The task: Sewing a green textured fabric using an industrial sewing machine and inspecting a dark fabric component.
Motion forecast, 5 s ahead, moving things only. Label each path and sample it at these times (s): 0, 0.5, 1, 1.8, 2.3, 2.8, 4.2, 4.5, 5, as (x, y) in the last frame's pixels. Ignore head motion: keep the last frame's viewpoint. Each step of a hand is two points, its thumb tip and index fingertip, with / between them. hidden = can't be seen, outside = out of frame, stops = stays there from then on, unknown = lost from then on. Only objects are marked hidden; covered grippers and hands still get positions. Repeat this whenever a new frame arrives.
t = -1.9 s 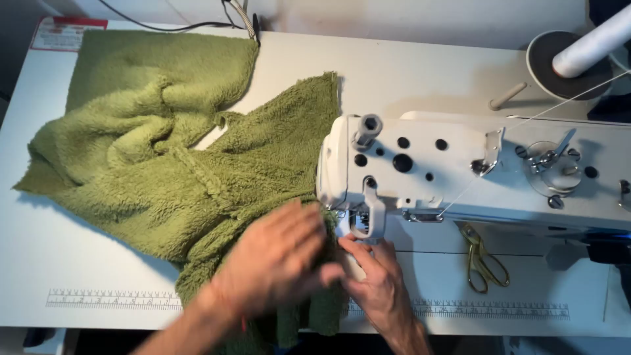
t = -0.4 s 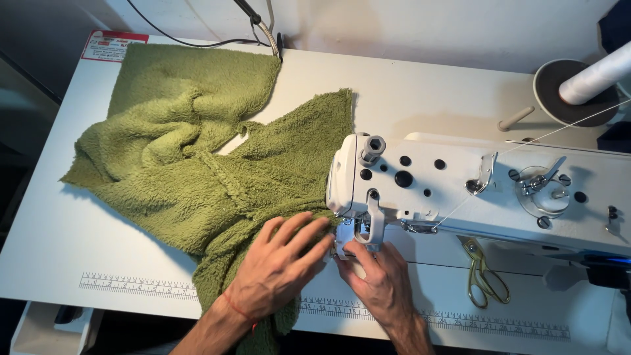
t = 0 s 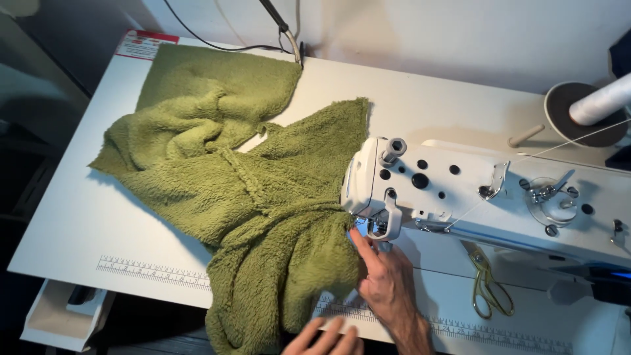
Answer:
green fleece garment: (242, 182) (247, 163) (245, 171) stops
left hand: (343, 337)/(352, 331) (236, 250)/(256, 224) (323, 278)/(328, 256) (339, 244)/(332, 237) (337, 241)/(336, 226) (334, 244)/(337, 232) (330, 264)/(344, 240) (329, 266)/(344, 244) (328, 267)/(341, 245)
right hand: (369, 270)/(355, 230) (345, 266)/(355, 245) (354, 264)/(357, 254) (356, 266)/(354, 254) (356, 266)/(355, 255) (348, 269)/(353, 252) (354, 249)/(361, 235) (354, 252)/(359, 242) (370, 272)/(353, 248)

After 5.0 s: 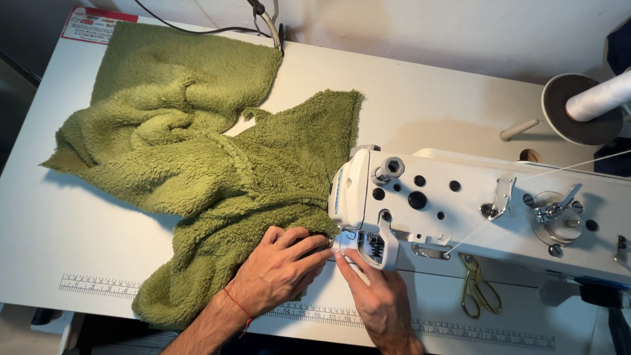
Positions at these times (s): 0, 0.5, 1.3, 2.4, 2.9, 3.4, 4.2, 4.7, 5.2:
green fleece garment: (219, 171) (221, 166) (222, 168) (220, 165) (221, 172) (224, 173) (221, 170) (226, 153) (223, 153)
left hand: (315, 275)/(327, 252) (317, 278)/(321, 260) (318, 279)/(331, 254) (315, 282)/(326, 261) (301, 254)/(307, 224) (292, 234)/(303, 222) (315, 266)/(316, 246) (334, 237)/(321, 225) (320, 219)/(319, 205)
right hand: (358, 279)/(340, 255) (352, 284)/(336, 257) (349, 274)/(339, 255) (336, 268)/(338, 250) (343, 269)/(340, 256) (335, 250)/(341, 227) (329, 281)/(324, 262) (331, 286)/(325, 260) (329, 287)/(328, 261)

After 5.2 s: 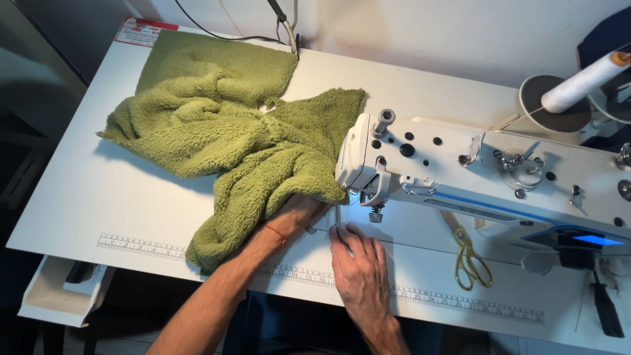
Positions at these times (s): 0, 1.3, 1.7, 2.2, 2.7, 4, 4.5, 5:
green fleece garment: (246, 141) (251, 134) (254, 132) (260, 121) (253, 128) (244, 146) stops
left hand: (327, 204)/(327, 192) (326, 199)/(325, 171) (326, 198)/(325, 175) (301, 219)/(302, 207) (295, 238)/(293, 235) (310, 195)/(304, 189) (325, 223)/(331, 207) (325, 242)/(328, 224)
right hand: (334, 254)/(334, 229) (331, 253)/(331, 230) (332, 255)/(332, 232) (333, 255)/(334, 230) (331, 256)/(333, 228) (329, 254)/(328, 232) (322, 246)/(336, 219) (334, 260)/(335, 246)

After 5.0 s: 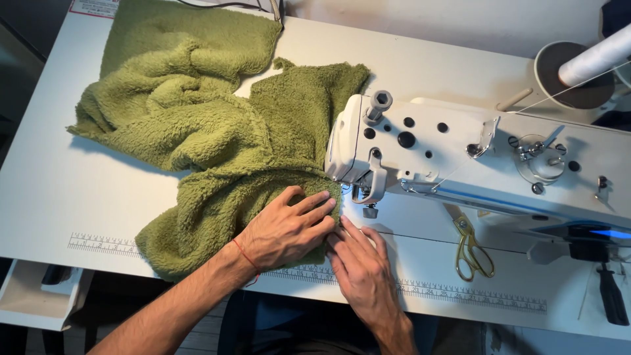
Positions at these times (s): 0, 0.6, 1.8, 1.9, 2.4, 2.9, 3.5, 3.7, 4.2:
left hand: (321, 238)/(324, 218) (324, 243)/(322, 229) (316, 246)/(325, 219) (311, 238)/(322, 219) (323, 261)/(325, 226) (331, 206)/(325, 199) (325, 220)/(323, 213) (327, 208)/(323, 202) (326, 220)/(318, 213)
right hand: (331, 256)/(332, 242) (341, 232)/(336, 206) (344, 225)/(342, 207) (345, 225)/(342, 206) (348, 230)/(341, 210) (346, 225)/(343, 207) (337, 245)/(346, 227) (335, 238)/(340, 226) (343, 223)/(346, 210)

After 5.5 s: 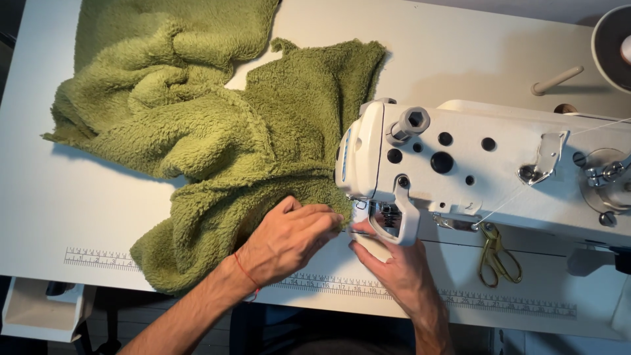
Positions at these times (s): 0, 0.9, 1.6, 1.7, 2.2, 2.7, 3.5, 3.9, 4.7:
left hand: (328, 238)/(335, 222) (337, 221)/(325, 212) (335, 225)/(324, 216) (332, 232)/(331, 218) (325, 259)/(330, 242) (330, 240)/(331, 224) (325, 268)/(334, 245) (325, 272)/(333, 249) (324, 239)/(338, 210)
right hand: (353, 249)/(356, 226) (347, 241)/(351, 228) (352, 237)/(355, 223) (356, 245)/(353, 227) (367, 257)/(352, 233) (359, 261)/(347, 244) (357, 257)/(351, 236) (357, 253)/(343, 223) (355, 252)/(344, 222)

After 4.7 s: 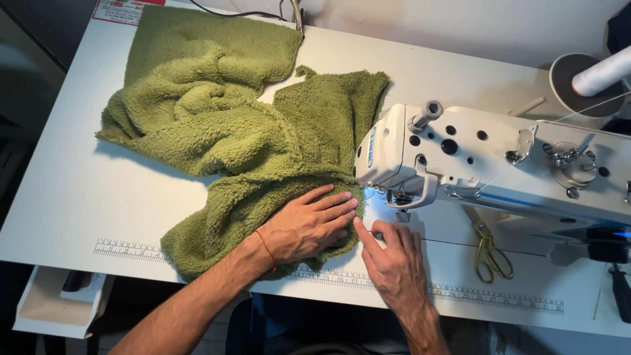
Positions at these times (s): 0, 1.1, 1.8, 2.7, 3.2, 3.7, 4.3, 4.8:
green fleece garment: (251, 143) (251, 136) (251, 129) (257, 129) (255, 127) stops
left hand: (338, 237)/(352, 212) (351, 243)/(353, 208) (352, 234)/(356, 197) (354, 206)/(351, 199) (344, 227)/(354, 211) (351, 233)/(352, 214) (353, 232)/(354, 208) (351, 232)/(354, 208)
right hand: (365, 251)/(357, 221) (366, 244)/(361, 214) (368, 235)/(362, 207) (370, 210)/(376, 204) (371, 228)/(365, 204) (371, 233)/(362, 205) (372, 230)/(363, 201) (371, 226)/(365, 198)

